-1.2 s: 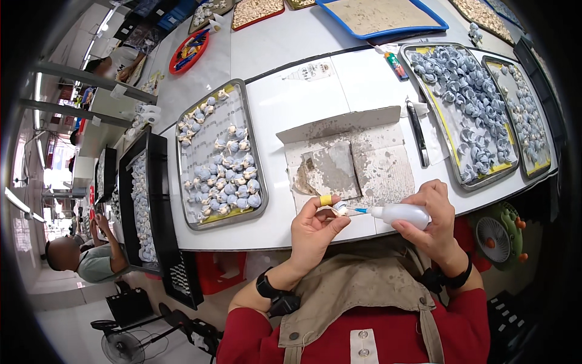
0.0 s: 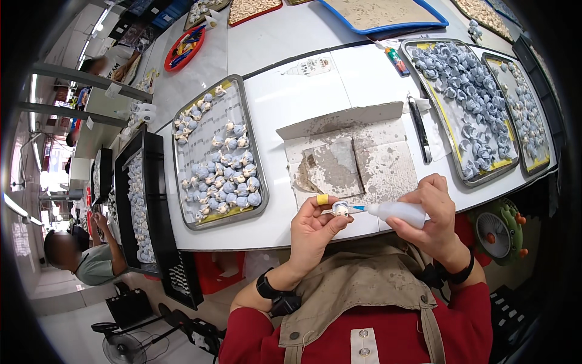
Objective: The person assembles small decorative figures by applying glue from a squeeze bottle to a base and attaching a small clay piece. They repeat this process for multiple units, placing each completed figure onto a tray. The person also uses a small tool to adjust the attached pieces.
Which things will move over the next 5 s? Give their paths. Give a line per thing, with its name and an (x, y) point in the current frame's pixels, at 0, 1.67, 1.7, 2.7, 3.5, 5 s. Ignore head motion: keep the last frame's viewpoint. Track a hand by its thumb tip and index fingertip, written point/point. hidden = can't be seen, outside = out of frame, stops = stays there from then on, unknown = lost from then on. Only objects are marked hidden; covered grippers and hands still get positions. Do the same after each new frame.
white glue squeeze bottle with blue tip: (398, 213) (392, 172) (392, 172) (392, 172) (392, 172) (404, 192)
small white and blue figure: (340, 209) (363, 201) (363, 202) (371, 215) (322, 181) hidden
small pale blue clay piece: hidden (369, 203) (368, 204) (372, 220) (326, 183) hidden
left hand: (343, 217)/(334, 198) (367, 217)/(361, 186) (367, 218)/(362, 187) (365, 231)/(369, 206) (325, 191)/(319, 163) (345, 213)/(341, 192)
right hand: (392, 218)/(405, 205) (377, 215)/(377, 199) (376, 216)/(378, 199) (376, 228)/(372, 203) (375, 229)/(376, 194) (400, 204)/(410, 182)

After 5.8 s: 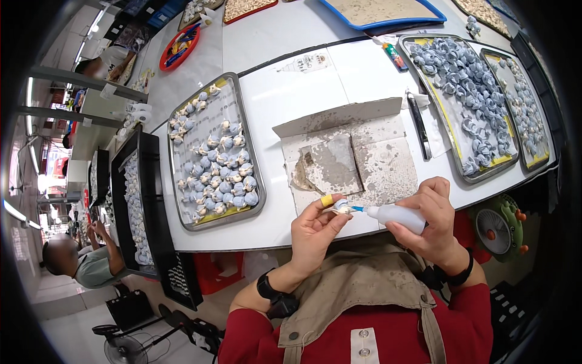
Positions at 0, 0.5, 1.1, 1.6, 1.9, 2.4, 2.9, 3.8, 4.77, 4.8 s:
white glue squeeze bottle with blue tip: (397, 217) (399, 214) (394, 167) stops
small white and blue figure: (342, 207) (341, 206) (327, 206) (367, 197) (370, 192) (365, 199) (375, 212) (392, 233) hidden hidden
small pale blue clay piece: hidden hidden hidden (443, 146) (375, 199) (369, 202) (376, 215) (392, 236) hidden hidden
left hand: (344, 218)/(339, 195) (338, 213)/(338, 193) (326, 217)/(321, 192) (367, 211)/(364, 182) (375, 211)/(366, 175) (371, 214)/(366, 182) (377, 223)/(379, 201) (392, 250)/(399, 222) (185, 141)/(177, 148) (185, 137)/(176, 141)
right hand: (393, 222)/(404, 208) (394, 221)/(404, 204) (423, 161)/(428, 147) (445, 154)/(446, 141) (382, 208)/(382, 192) (381, 210)/(381, 198) (389, 216)/(391, 206) (392, 247)/(388, 215) (396, 197)/(389, 190) (397, 194)/(390, 187)

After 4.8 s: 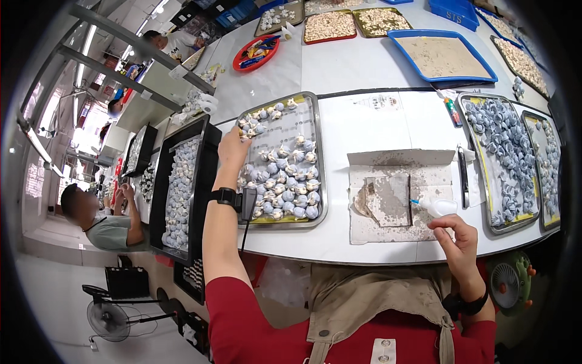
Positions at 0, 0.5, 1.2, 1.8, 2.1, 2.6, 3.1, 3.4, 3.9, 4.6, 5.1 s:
white glue squeeze bottle with blue tip: (438, 207) (437, 208) (448, 243) (442, 249) (445, 248) (445, 235) (442, 202) stops
small white and blue figure: (245, 136) (296, 170) (396, 234) (394, 238) (394, 236) (385, 231) (394, 239) (410, 240) (408, 234) (412, 247) (422, 258)
small pale blue clay piece: hidden hidden hidden hidden hidden hidden hidden hidden (414, 239) (414, 249) (421, 261)
left hand: (250, 140)/(239, 141) (293, 171)/(295, 158) (399, 245)/(396, 223) (397, 248)/(394, 227) (397, 247)/(393, 226) (384, 237)/(382, 221) (392, 247)/(393, 226) (408, 246)/(410, 228) (404, 241)/(409, 223) (408, 254)/(414, 235) (414, 270)/(421, 250)
right hand: (436, 232)/(433, 225) (441, 210)/(451, 190) (440, 249)/(451, 236) (431, 254)/(445, 242) (435, 251)/(450, 242) (439, 240)/(449, 230) (493, 189)/(498, 180) (493, 177)/(490, 164) (411, 246)/(418, 230) (421, 252)/(425, 248) (421, 276)/(419, 242)

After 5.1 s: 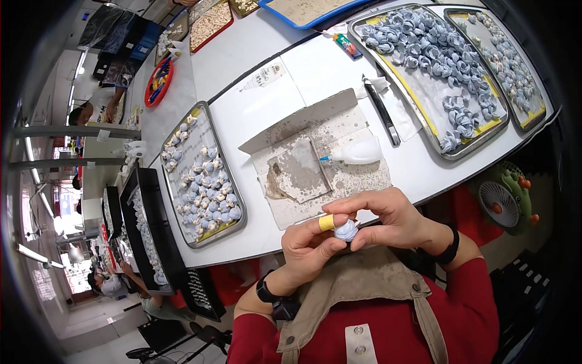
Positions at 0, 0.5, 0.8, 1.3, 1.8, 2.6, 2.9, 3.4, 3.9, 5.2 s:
white glue squeeze bottle with blue tip: (357, 152) (357, 152) (357, 152) (357, 152) (363, 156) (367, 215) (364, 213) (368, 210) (359, 167) (354, 154)
small white and blue figure: (346, 228) (347, 234) (207, 185) hidden hidden hidden hidden hidden hidden hidden
small white and blue figure: hidden hidden hidden hidden (289, 220) (318, 215) (315, 215) (313, 213) (297, 248) (320, 225)
small pale blue clay piece: (346, 233) (349, 238) (210, 185) hidden hidden hidden hidden hidden hidden hidden
left hand: (341, 244)/(343, 219) (344, 248)/(347, 225) (215, 189)/(204, 179) (179, 162)/(170, 152) (291, 226)/(292, 206) (321, 222)/(313, 201) (319, 223)/(313, 202) (312, 219)/(312, 201) (280, 247)/(298, 232) (326, 238)/(322, 209)
right hand: (352, 250)/(334, 212) (352, 254)/(339, 223) (340, 223)/(328, 182) (370, 189)/(362, 178) (367, 168)/(374, 140) (358, 223)/(373, 204) (357, 221)/(371, 203) (361, 217)/(373, 198) (361, 166)/(369, 155) (341, 231)/(335, 226)

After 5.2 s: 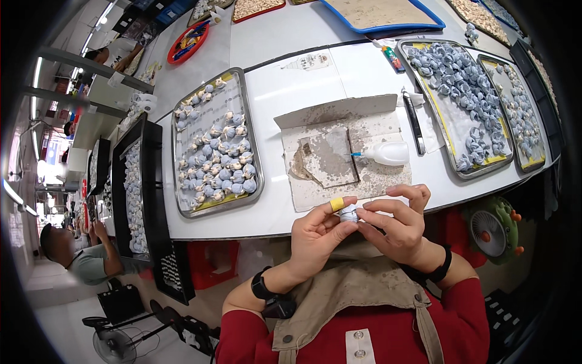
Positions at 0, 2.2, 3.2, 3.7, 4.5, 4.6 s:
white glue squeeze bottle with blue tip: (387, 154) (387, 154) (404, 200) (396, 203) (392, 175) (387, 166)
small white and blue figure: hidden hidden (343, 198) (341, 200) (330, 192) (332, 204)
left hand: (351, 226)/(349, 197) (182, 131)/(179, 120) (347, 209)/(340, 186) (343, 210)/(338, 188) (323, 196)/(326, 183) (321, 206)/(331, 189)
right hand: (363, 222)/(364, 214) (394, 174)/(390, 164) (395, 206)/(408, 190) (385, 208)/(400, 192) (388, 176)/(397, 166) (386, 167)/(394, 159)

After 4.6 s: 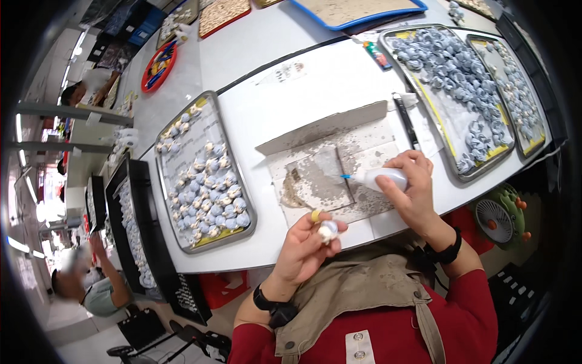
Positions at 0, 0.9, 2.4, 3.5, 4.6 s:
white glue squeeze bottle with blue tip: (382, 178) (373, 165) (373, 165) (373, 165) (369, 174)
small white and blue figure: (327, 231) (356, 214) (368, 233) hidden hidden
small pale blue clay piece: hidden (411, 186) (367, 237) hidden hidden
left hand: (316, 236)/(325, 215) (356, 227)/(353, 199) (359, 251)/(364, 222) (172, 176)/(162, 176) (342, 233)/(342, 209)
right hand: (380, 180)/(389, 169) (406, 196)/(409, 175) (370, 252)/(359, 215) (375, 214)/(369, 204) (378, 185)/(384, 162)

